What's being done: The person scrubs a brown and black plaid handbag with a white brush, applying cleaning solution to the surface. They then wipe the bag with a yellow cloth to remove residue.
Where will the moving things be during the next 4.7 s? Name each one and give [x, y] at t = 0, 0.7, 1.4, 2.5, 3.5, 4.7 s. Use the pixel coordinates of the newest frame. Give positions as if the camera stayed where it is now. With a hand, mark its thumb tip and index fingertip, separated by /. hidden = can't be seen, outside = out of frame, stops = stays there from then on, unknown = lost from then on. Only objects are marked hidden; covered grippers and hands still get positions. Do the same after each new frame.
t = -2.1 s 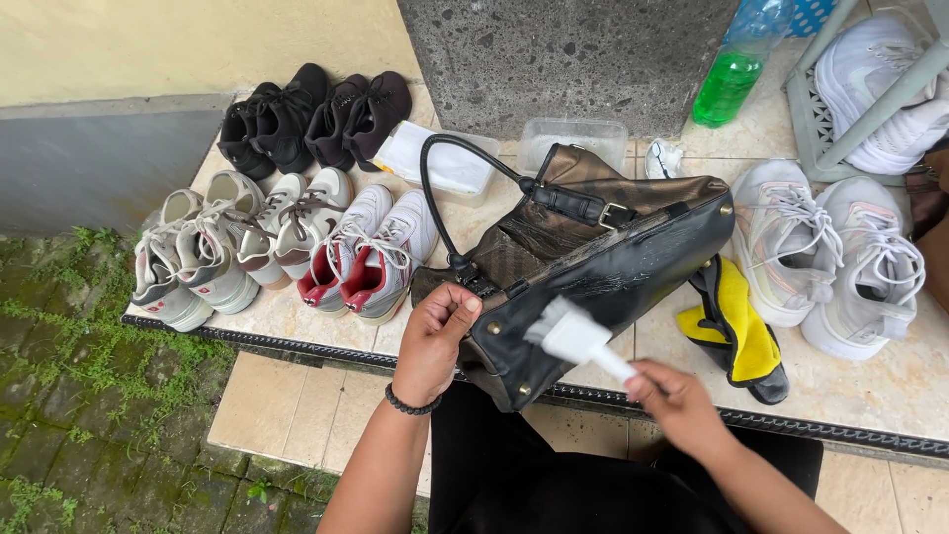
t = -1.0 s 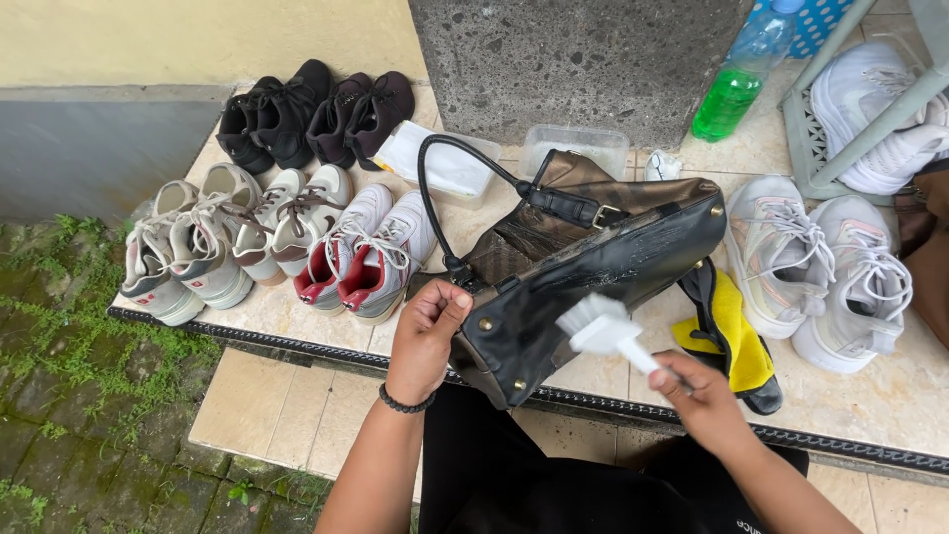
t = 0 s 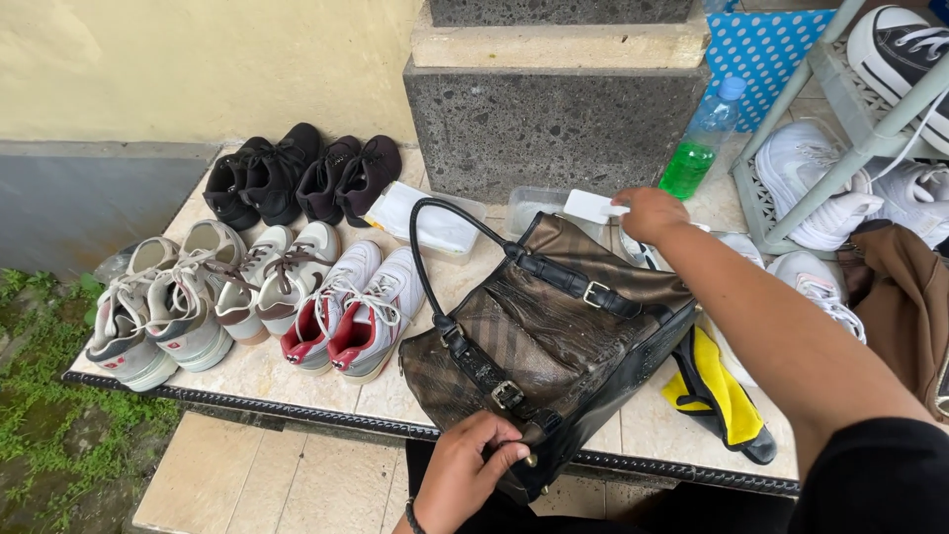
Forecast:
white scrub brush: [605, 209] [593, 201] [616, 200] [641, 402] [583, 391] [585, 431]
left hand: [527, 447]/[515, 443] [527, 440]/[528, 425] [521, 429]/[521, 421] [505, 352]/[506, 359] [504, 342]/[508, 358] [501, 338]/[504, 351]
right hand: [624, 217]/[612, 203] [609, 211]/[599, 193] [638, 215]/[630, 200] [680, 443]/[677, 428] [621, 425]/[617, 415] [613, 474]/[610, 463]

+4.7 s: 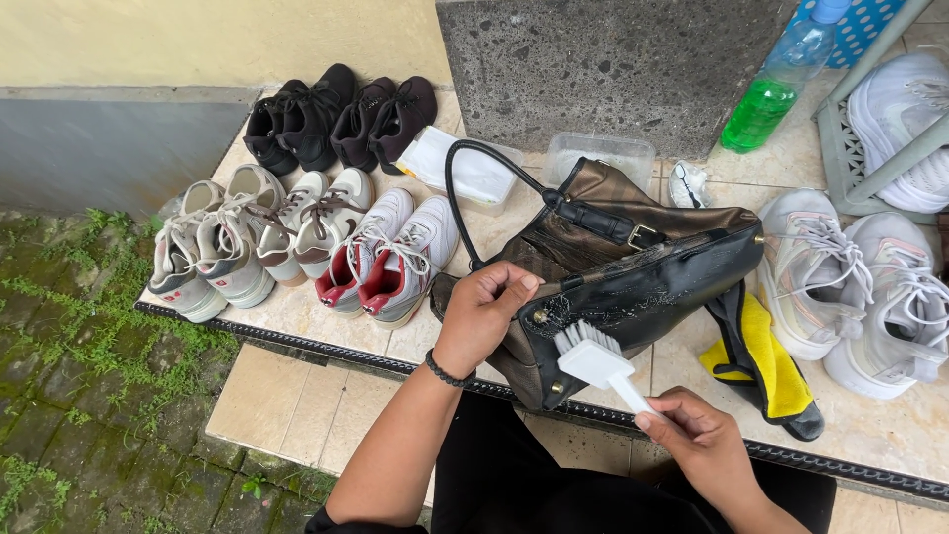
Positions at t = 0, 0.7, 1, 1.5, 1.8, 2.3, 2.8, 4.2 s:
white scrub brush: [615, 378] [620, 389] [627, 366] [647, 360] [604, 391] [597, 366] [586, 382] [611, 389]
right hand: [641, 421]/[639, 411] [660, 416]/[653, 411] [664, 388]/[666, 384] [690, 383]/[685, 375] [642, 411]/[635, 399] [632, 397]/[627, 387] [615, 409]/[615, 397] [646, 423]/[644, 414]

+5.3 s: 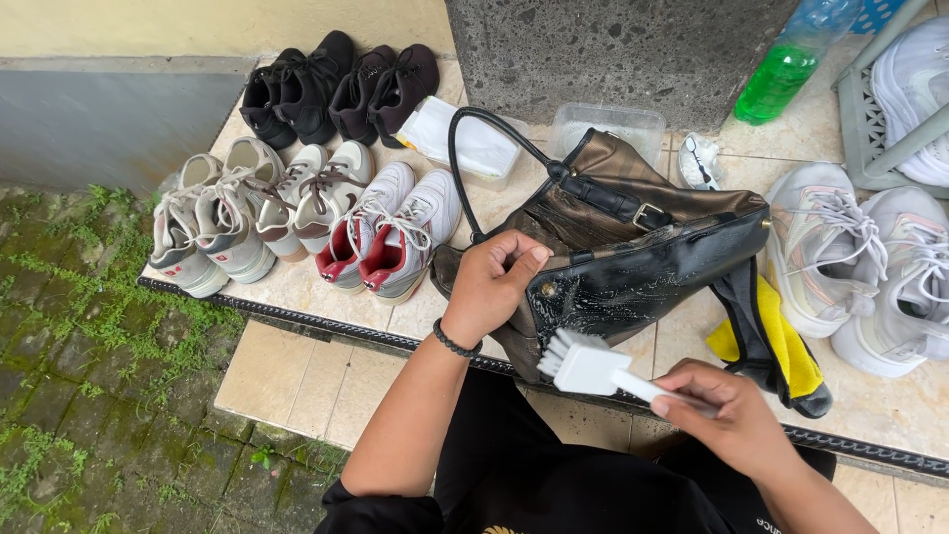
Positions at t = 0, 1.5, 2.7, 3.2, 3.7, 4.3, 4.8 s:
brown and black plaid handbag: [601, 243] [604, 237] [602, 237] [600, 239] [602, 242] [585, 230] [592, 230]
white scrub brush: [614, 377] [666, 271] [706, 273] [748, 267] [638, 300] [630, 331] [659, 312]
left hand: [543, 249]/[542, 263] [521, 252]/[534, 253] [518, 246]/[530, 250] [504, 241]/[517, 244] [497, 239]/[508, 242] [513, 254]/[521, 261] [520, 256]/[531, 260]
right hand: [656, 409]/[649, 396] [683, 300]/[688, 297] [719, 301]/[719, 282] [750, 297]/[756, 278] [646, 337]/[648, 308] [646, 353]/[635, 326] [677, 333]/[663, 308]

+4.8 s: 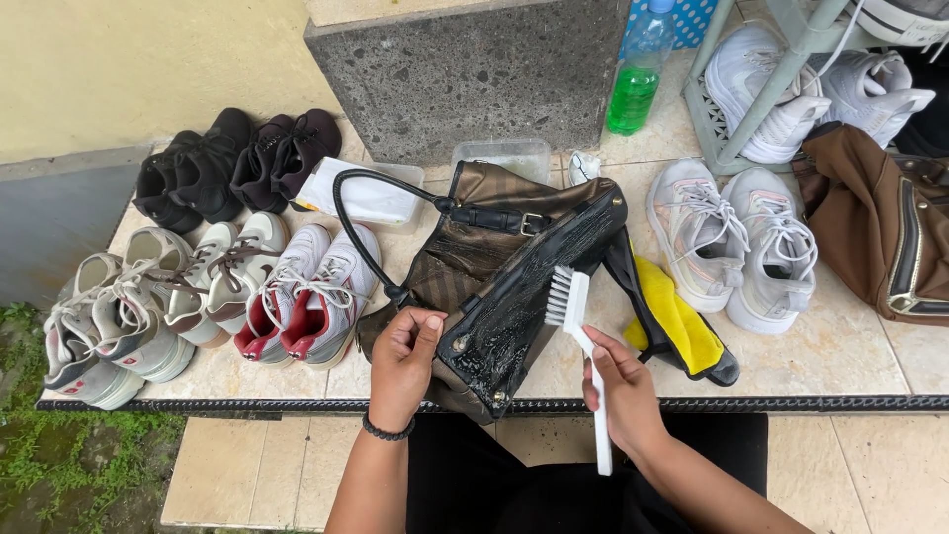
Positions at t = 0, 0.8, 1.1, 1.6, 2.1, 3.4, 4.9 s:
brown and black plaid handbag: [497, 276] [496, 278] [493, 270] [490, 271] [488, 272] [500, 271] [460, 299]
white scrub brush: [580, 335] [620, 284] [543, 374] [538, 350] [566, 331] [593, 297] [562, 331]
left hand: [434, 314]/[446, 315] [437, 312]/[445, 319] [435, 312]/[444, 318] [432, 308]/[442, 310] [413, 302]/[424, 303] [423, 306]/[435, 308] [464, 405]/[468, 402]
right hand: [598, 352]/[583, 331] [633, 304]/[629, 282] [560, 386]/[544, 362] [560, 365]/[544, 344] [585, 355]/[575, 326] [612, 307]/[594, 291] [587, 335]/[564, 320]

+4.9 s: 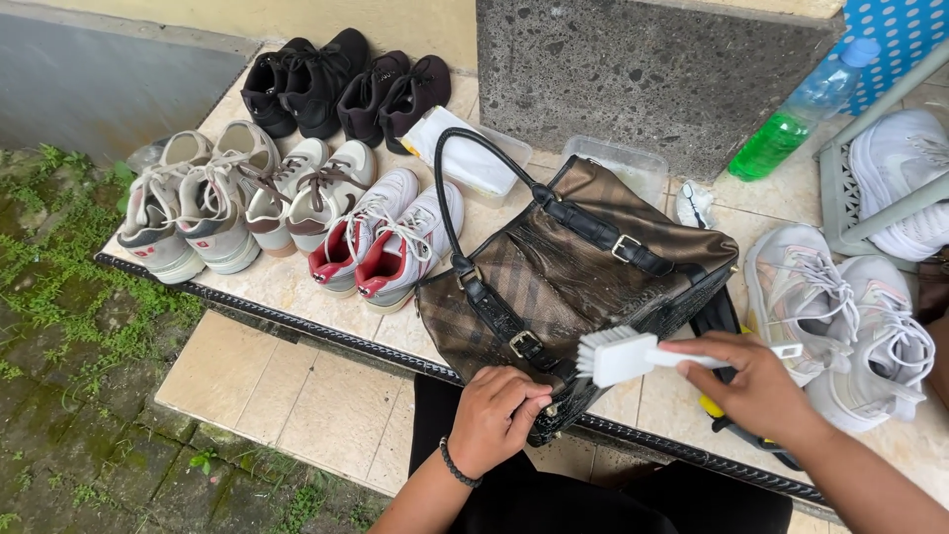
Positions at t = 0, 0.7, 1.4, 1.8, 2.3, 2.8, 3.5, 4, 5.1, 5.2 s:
brown and black plaid handbag: [571, 289] [562, 282] [561, 274] [568, 277] [580, 283] [579, 280] stops
white scrub brush: [655, 355] [709, 171] [647, 181] [658, 185] stops
yellow and grey cloth: [716, 389] [716, 389] [716, 389] [716, 389] [718, 387] [719, 322] [644, 375] [673, 329] [655, 350] [624, 381]
left hand: [546, 396]/[547, 394] [533, 408]/[540, 384] [538, 411]/[533, 378] [530, 408]/[526, 386] [532, 406]/[528, 394] [529, 398]/[528, 391] [530, 391]/[530, 387] [527, 387]/[526, 385] stops
right hand: [682, 367]/[662, 344] [714, 184]/[718, 172] [663, 185]/[652, 176] [711, 156]/[707, 140] [708, 321]/[712, 333] [739, 279]/[748, 257] [614, 367]/[605, 326] [623, 333]/[665, 293] [602, 359]/[601, 366] [574, 392]/[573, 385]

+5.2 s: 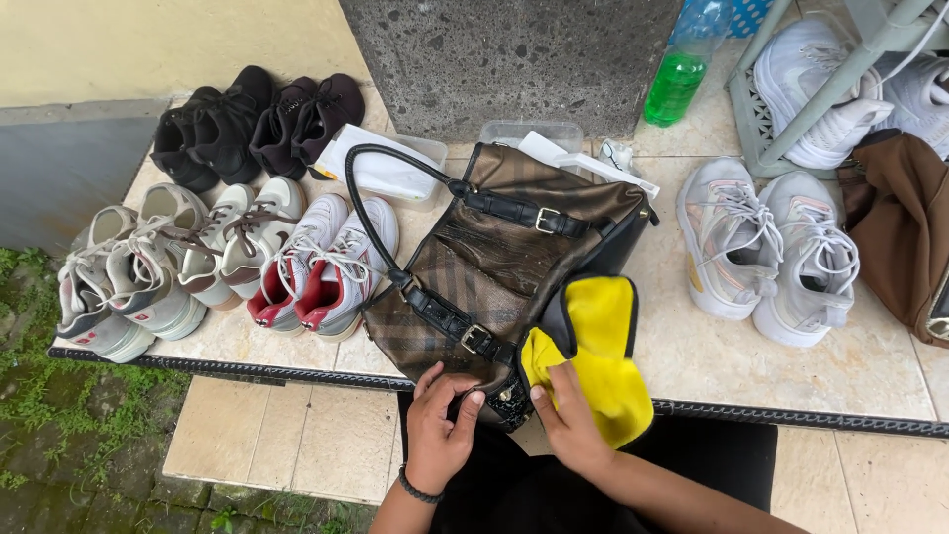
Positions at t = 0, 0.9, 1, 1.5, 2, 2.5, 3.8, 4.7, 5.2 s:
yellow and grey cloth: [590, 359] [614, 325] [598, 350] [584, 340] [548, 370] [537, 375] [531, 389] [554, 367] [542, 393]
left hand: [478, 391]/[479, 388] [474, 393]/[473, 389] [474, 390]/[473, 386] [477, 382]/[476, 380] [481, 388]/[481, 386] [473, 384]/[476, 384] [462, 363]/[462, 369] [462, 360]/[462, 367] [461, 354]/[461, 360]
right hand: [532, 386]/[532, 379] [568, 328]/[564, 310] [556, 363]/[560, 338] [552, 361]/[546, 329] [509, 398]/[503, 388] [511, 376]/[511, 371] [510, 425]/[513, 388] [519, 405]/[506, 368] [505, 430]/[509, 428]

